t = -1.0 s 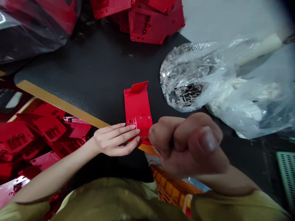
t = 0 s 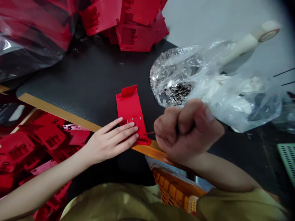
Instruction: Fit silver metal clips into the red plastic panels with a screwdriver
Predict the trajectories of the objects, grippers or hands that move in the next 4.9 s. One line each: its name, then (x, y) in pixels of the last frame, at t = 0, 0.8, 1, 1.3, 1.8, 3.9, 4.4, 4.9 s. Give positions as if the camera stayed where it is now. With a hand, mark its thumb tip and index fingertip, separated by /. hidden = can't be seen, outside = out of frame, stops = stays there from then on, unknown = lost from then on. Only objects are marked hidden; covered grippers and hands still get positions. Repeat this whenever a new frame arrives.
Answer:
red plastic panel: (102, 15) (102, 15) (102, 15) (102, 15) (102, 15) (102, 15) (100, 10) (100, 2)
left hand: (128, 140)/(137, 136) (129, 139)/(137, 137) (129, 139)/(137, 136) (129, 139)/(137, 137) (130, 139)/(137, 137) (93, 151)/(95, 147) (115, 33)/(112, 15) (103, 15)/outside
right hand: (194, 100)/(187, 135) (196, 93)/(187, 134) (197, 95)/(190, 137) (191, 100)/(183, 139) (186, 104)/(181, 139) unknown

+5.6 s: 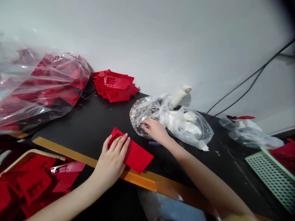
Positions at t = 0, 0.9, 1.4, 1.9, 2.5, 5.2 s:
red plastic panel: (131, 152) (134, 153) (135, 155) (136, 154) (135, 154) (136, 157)
small silver metal clip: hidden (131, 131) (115, 131) (113, 135) (115, 137) (116, 139)
left hand: (121, 156)/(130, 139) (112, 140)/(112, 134) (111, 142)/(112, 135) (111, 142)/(112, 135) (111, 142)/(112, 135) (112, 145)/(106, 150)
right hand: (142, 126)/(142, 124) (130, 132)/(130, 127) (117, 133)/(111, 131) (115, 134)/(115, 134) (116, 134)/(115, 136) (181, 128)/(181, 128)

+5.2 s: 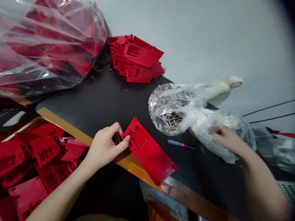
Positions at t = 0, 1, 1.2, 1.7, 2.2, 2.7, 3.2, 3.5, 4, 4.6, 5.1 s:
red plastic panel: (149, 152) (149, 152) (149, 152) (148, 151) (147, 149) (147, 150) (147, 151) (147, 150) (150, 154) (157, 161) (152, 157)
purple-handled screwdriver: (178, 144) (178, 144) (178, 144) hidden hidden hidden hidden hidden (177, 144) (196, 147) (167, 143)
small silver metal clip: hidden (224, 128) (216, 122) (133, 128) (129, 128) hidden hidden hidden hidden hidden hidden
left hand: (127, 137)/(120, 141) (128, 136)/(120, 140) (128, 136)/(121, 140) (128, 136)/(121, 140) (128, 136)/(121, 140) (128, 137)/(121, 140) (127, 136)/(121, 140) (127, 136)/(120, 140) (127, 141)/(118, 146) (138, 166)/(132, 144) (132, 161)/(133, 149)
right hand: (210, 131)/(211, 132) (224, 129)/(230, 126) (221, 122)/(225, 119) (133, 129)/(132, 128) (138, 129)/(127, 132) (131, 133)/(130, 136) (131, 135)/(131, 136) (136, 129)/(135, 129) (176, 144)/(173, 142) (214, 135)/(211, 155) (163, 131)/(169, 148)

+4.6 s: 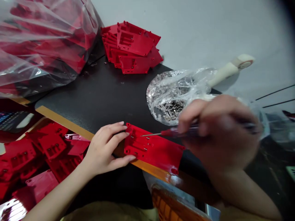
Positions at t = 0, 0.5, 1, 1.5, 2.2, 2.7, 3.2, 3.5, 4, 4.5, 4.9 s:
red plastic panel: (153, 149) (149, 146) (148, 145) (148, 145) (153, 147) stops
purple-handled screwdriver: (189, 131) (157, 126) (157, 126) (156, 128) (169, 108) (158, 107) (156, 109) (157, 108) (156, 108) (152, 108) (152, 105)
left hand: (134, 155)/(128, 135) (129, 151)/(129, 140) (128, 150)/(129, 141) (127, 149)/(130, 141) (132, 153)/(130, 138) (131, 150)/(133, 136) (130, 150)/(133, 137) stops
right hand: (202, 113)/(201, 136) (152, 117)/(161, 134) (144, 125)/(157, 121) (137, 126)/(155, 135) (165, 88)/(168, 106) (141, 100)/(155, 114) (139, 109)/(152, 110) (142, 106)/(155, 110) (141, 107)/(160, 110) (138, 111)/(147, 105) (142, 106)/(152, 106)

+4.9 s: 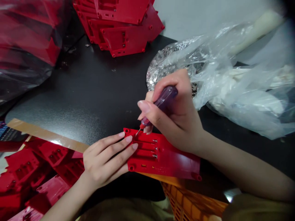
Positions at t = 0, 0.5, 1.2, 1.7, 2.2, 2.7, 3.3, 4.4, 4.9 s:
purple-handled screwdriver: (158, 106) (169, 117) (171, 123) (168, 127) (162, 111) (162, 125) (163, 132) (169, 127) (176, 128)
right hand: (141, 106)/(157, 106) (141, 113)/(173, 116) (143, 112)/(173, 126) (142, 118)/(161, 133) (140, 108)/(159, 114) (134, 124)/(154, 130) (132, 132)/(153, 137) (141, 124)/(164, 135) (141, 118)/(172, 133)

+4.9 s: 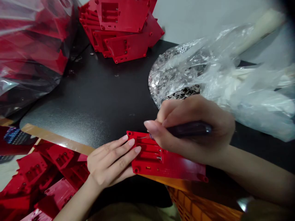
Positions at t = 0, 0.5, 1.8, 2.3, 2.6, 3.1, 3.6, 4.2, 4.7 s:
purple-handled screwdriver: (177, 131) (176, 140) (170, 131) (171, 127) (172, 121) (173, 123) (174, 125) (175, 131) (173, 121)
right hand: (144, 122)/(174, 136) (144, 124)/(167, 144) (142, 124)/(163, 136) (145, 121)/(167, 134) (148, 115)/(166, 126) (149, 114)/(169, 127) (148, 116)/(168, 132) (147, 121)/(168, 137) (148, 117)/(172, 128)

